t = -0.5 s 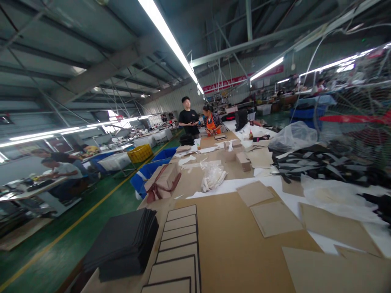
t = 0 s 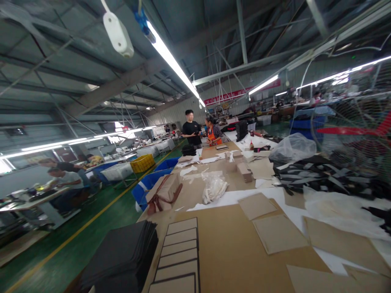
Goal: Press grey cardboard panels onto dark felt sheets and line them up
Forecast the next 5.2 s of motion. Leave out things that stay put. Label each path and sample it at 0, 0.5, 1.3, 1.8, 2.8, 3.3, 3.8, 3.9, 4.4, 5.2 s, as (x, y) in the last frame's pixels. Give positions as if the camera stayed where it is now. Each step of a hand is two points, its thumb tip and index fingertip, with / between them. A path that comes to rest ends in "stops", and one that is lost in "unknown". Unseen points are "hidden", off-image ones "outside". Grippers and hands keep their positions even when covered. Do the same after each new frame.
grey cardboard panel: (321, 282) (321, 282) outside (338, 288) hidden hidden outside outside outside outside

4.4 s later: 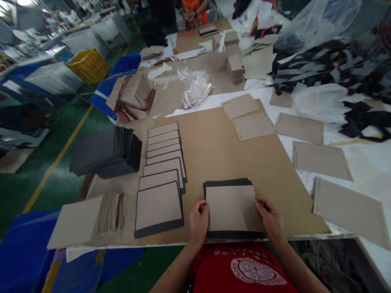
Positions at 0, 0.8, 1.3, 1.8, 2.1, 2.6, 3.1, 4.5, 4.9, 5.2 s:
grey cardboard panel: (233, 208) (232, 205) (231, 204) (231, 203) (231, 203) (231, 203) (231, 203) (231, 204) (233, 205) (231, 199)
left hand: (207, 205)/(207, 203) (207, 203)/(206, 200) (207, 202)/(206, 200) (207, 202)/(205, 200) (207, 202)/(206, 200) (206, 203)/(205, 200) (207, 202)/(206, 201) (213, 206)/(218, 198) (210, 204)/(211, 194) (208, 197)/(205, 192)
right hand: (257, 203)/(256, 199) (254, 201)/(254, 196) (254, 201)/(254, 196) (255, 201)/(254, 196) (255, 201)/(253, 196) (254, 201)/(254, 196) (253, 201)/(254, 196) (250, 186)/(252, 183) (249, 192)/(247, 189) (250, 185)/(248, 184)

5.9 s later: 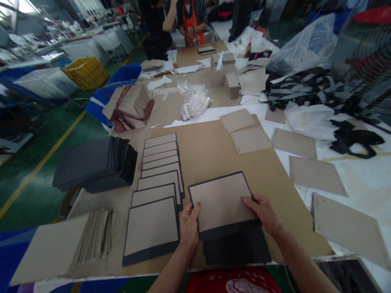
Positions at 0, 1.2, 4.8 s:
grey cardboard panel: (222, 201) (201, 140) (201, 140)
dark felt sheet: (222, 205) (201, 143) (201, 143)
left hand: (200, 204)/(200, 203) (201, 213)/(205, 212) (233, 153)/(235, 150)
right hand: (243, 199)/(240, 199) (217, 141)/(220, 138) unknown

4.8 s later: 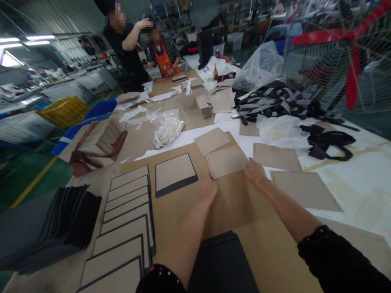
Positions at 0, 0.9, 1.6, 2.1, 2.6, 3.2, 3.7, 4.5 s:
grey cardboard panel: (227, 161) (228, 171) (223, 234) (216, 282) outside outside (216, 291) (216, 290)
left hand: (212, 180)/(214, 176) (220, 173)/(221, 181) (184, 256)/(186, 250) (178, 281)/(180, 287) outside (183, 292)/(186, 285) (186, 291)/(188, 282) (186, 289)/(187, 282)

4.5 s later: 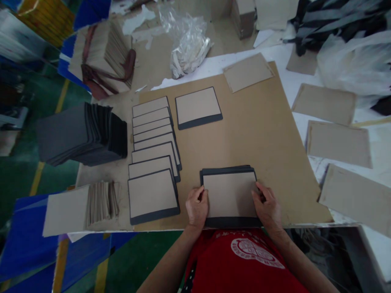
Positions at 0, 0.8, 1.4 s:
left hand: (205, 191)/(205, 188) (212, 196)/(218, 185) (218, 198)/(216, 184)
right hand: (253, 192)/(254, 184) (249, 197)/(239, 184) (253, 189)/(254, 183)

